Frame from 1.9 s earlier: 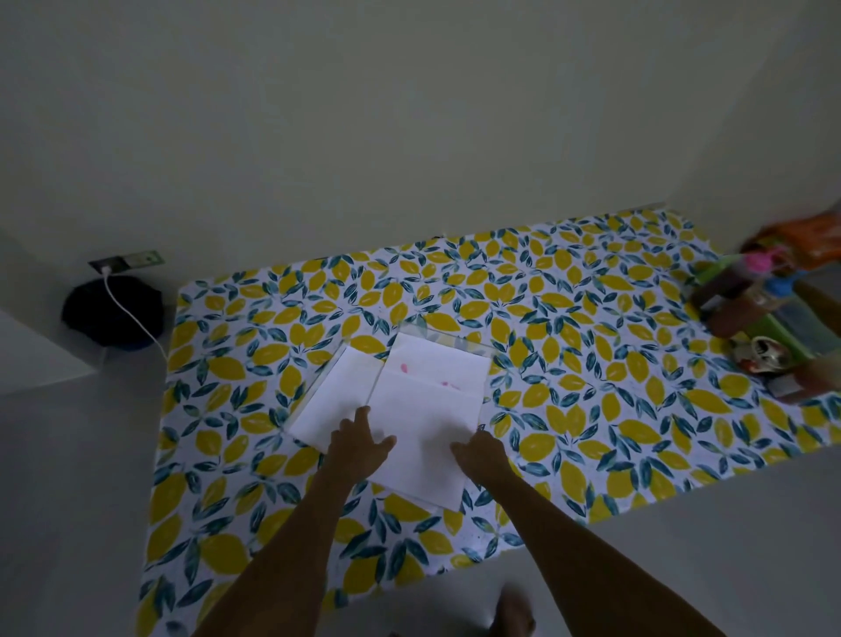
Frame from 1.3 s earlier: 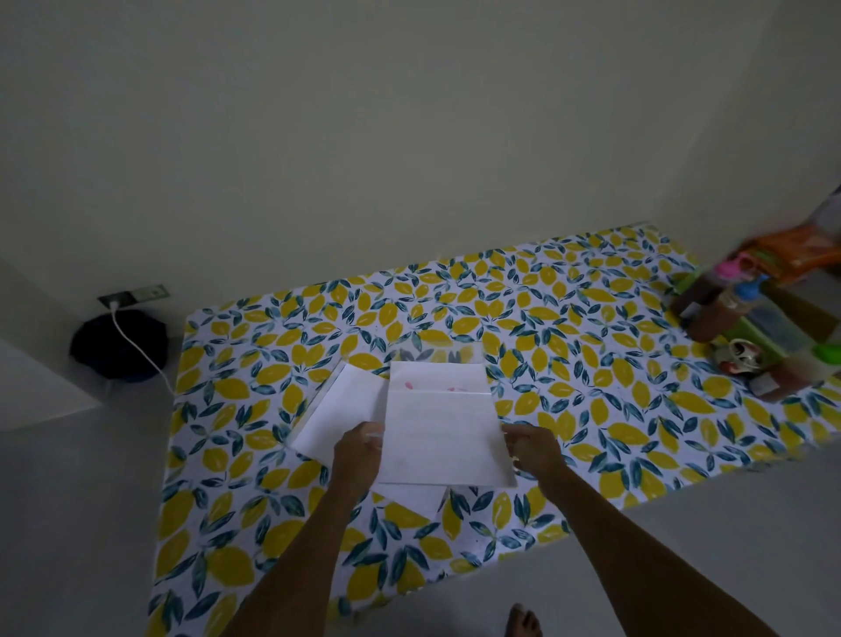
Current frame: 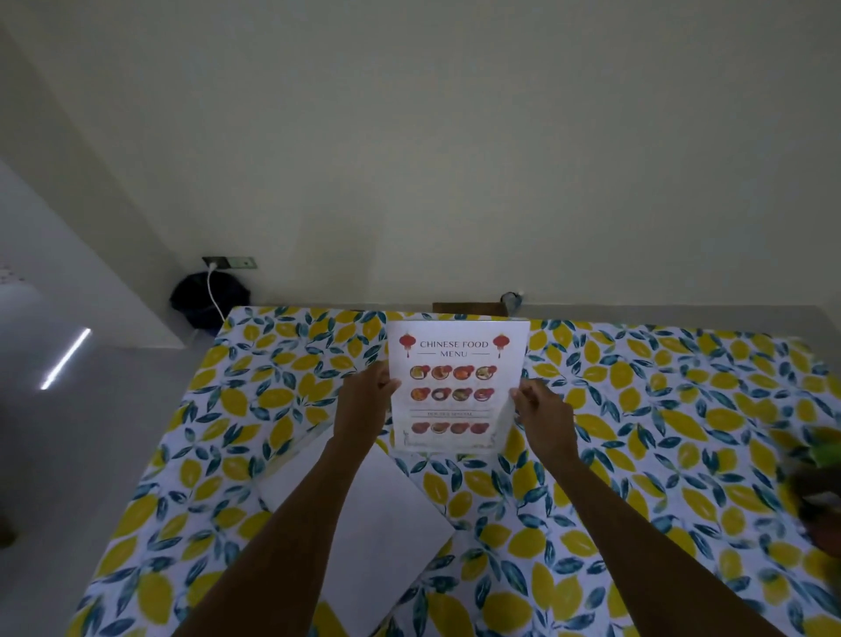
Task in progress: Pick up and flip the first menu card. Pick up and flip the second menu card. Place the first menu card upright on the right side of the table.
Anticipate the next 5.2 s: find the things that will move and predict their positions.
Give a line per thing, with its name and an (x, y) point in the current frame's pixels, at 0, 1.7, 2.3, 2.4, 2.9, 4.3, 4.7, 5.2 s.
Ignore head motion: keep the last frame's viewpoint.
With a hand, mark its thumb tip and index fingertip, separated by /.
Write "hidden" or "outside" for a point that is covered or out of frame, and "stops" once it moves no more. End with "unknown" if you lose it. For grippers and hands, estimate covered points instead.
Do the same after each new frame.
Thai food menu card: (365, 525) (310, 563) (270, 536) (286, 511) (288, 412) (304, 387) stops
left hand: (396, 381)/(388, 387) (257, 556)/(245, 554) (184, 553)/(199, 522) (192, 529)/(203, 505) (201, 411)/(202, 426) (238, 421)/(222, 413) (331, 460)/(325, 439) (410, 416)/(391, 394)
right hand: (517, 389)/(517, 397) (380, 580)/(380, 598) (351, 548)/(346, 528) (363, 529)/(355, 504) (346, 409)/(352, 425) (349, 424)/(368, 429) (446, 477)/(461, 460) (514, 428)/(529, 415)

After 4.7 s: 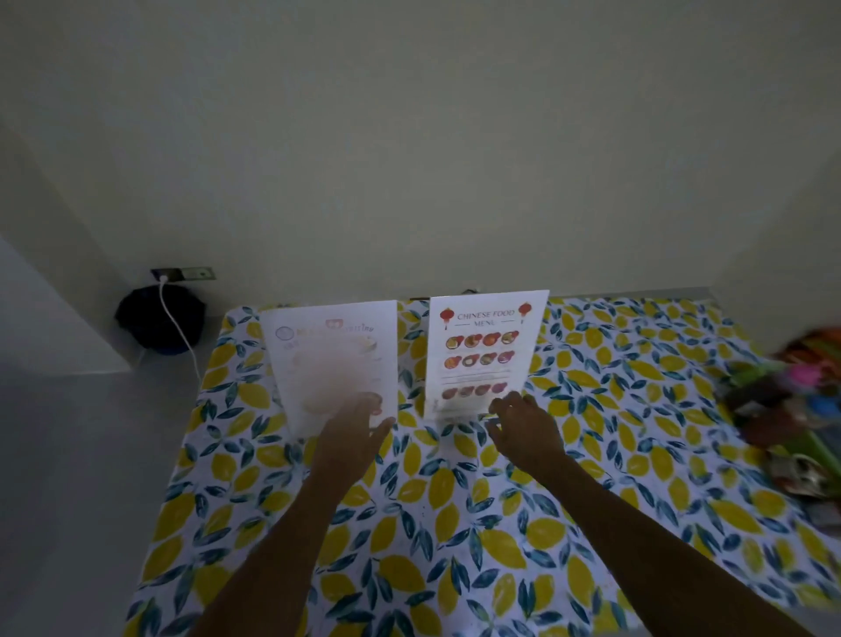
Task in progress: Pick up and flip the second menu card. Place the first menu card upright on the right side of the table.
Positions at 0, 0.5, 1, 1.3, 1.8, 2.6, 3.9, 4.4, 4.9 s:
Chinese food menu card: (482, 356) (477, 354) (493, 349) (564, 338) (688, 299) (711, 271) (734, 263) (722, 272) (722, 272)
left hand: (396, 417)/(377, 405) (446, 379)/(424, 364) (460, 373)/(443, 366) (520, 356)/(509, 349) (647, 308)/(631, 306) (694, 285)/(679, 281) (730, 283)/(697, 278) (693, 339)/(664, 311) (471, 440)/(426, 423)
right hand: (492, 420)/(499, 407) (531, 380)/(538, 370) (544, 374)/(554, 375) (614, 373)/(623, 375) (739, 334)/(748, 333) (752, 292)/(758, 294) (758, 297)/(759, 287) (703, 344)/(702, 313) (511, 427)/(503, 383)

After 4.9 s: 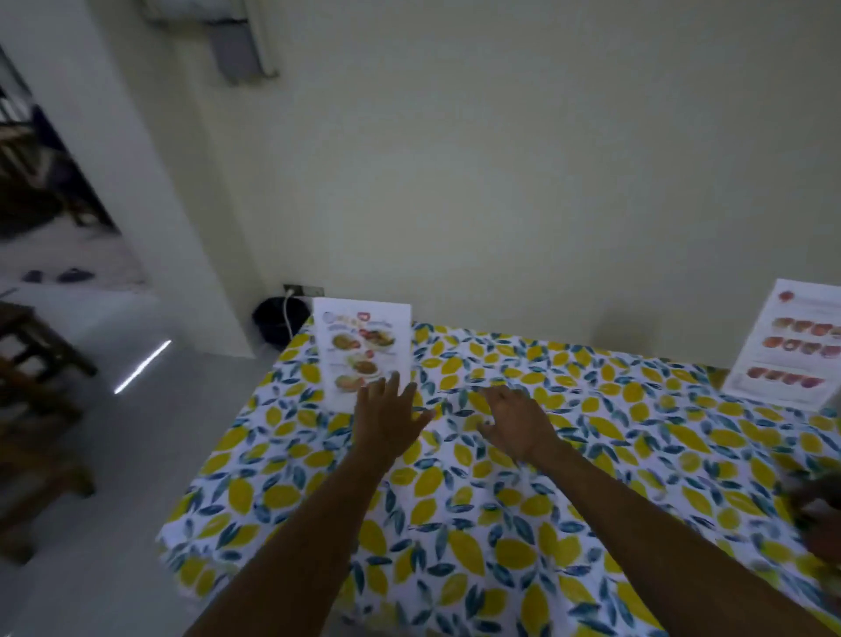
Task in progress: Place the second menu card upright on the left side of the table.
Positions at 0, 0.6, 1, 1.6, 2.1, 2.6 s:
Thai food menu card: (364, 355) (368, 361) (366, 313) (346, 275) (350, 282) (349, 282)
left hand: (431, 416)/(407, 401) (332, 370)/(313, 353) (332, 315)/(324, 307) (318, 280)/(310, 275) (319, 288)/(312, 285) (317, 280)/(306, 278)
right hand: (476, 421)/(483, 387) (403, 390)/(417, 375) (395, 335)/(401, 335) (375, 293)/(379, 294) (373, 300)/(375, 300) (367, 299)/(377, 296)

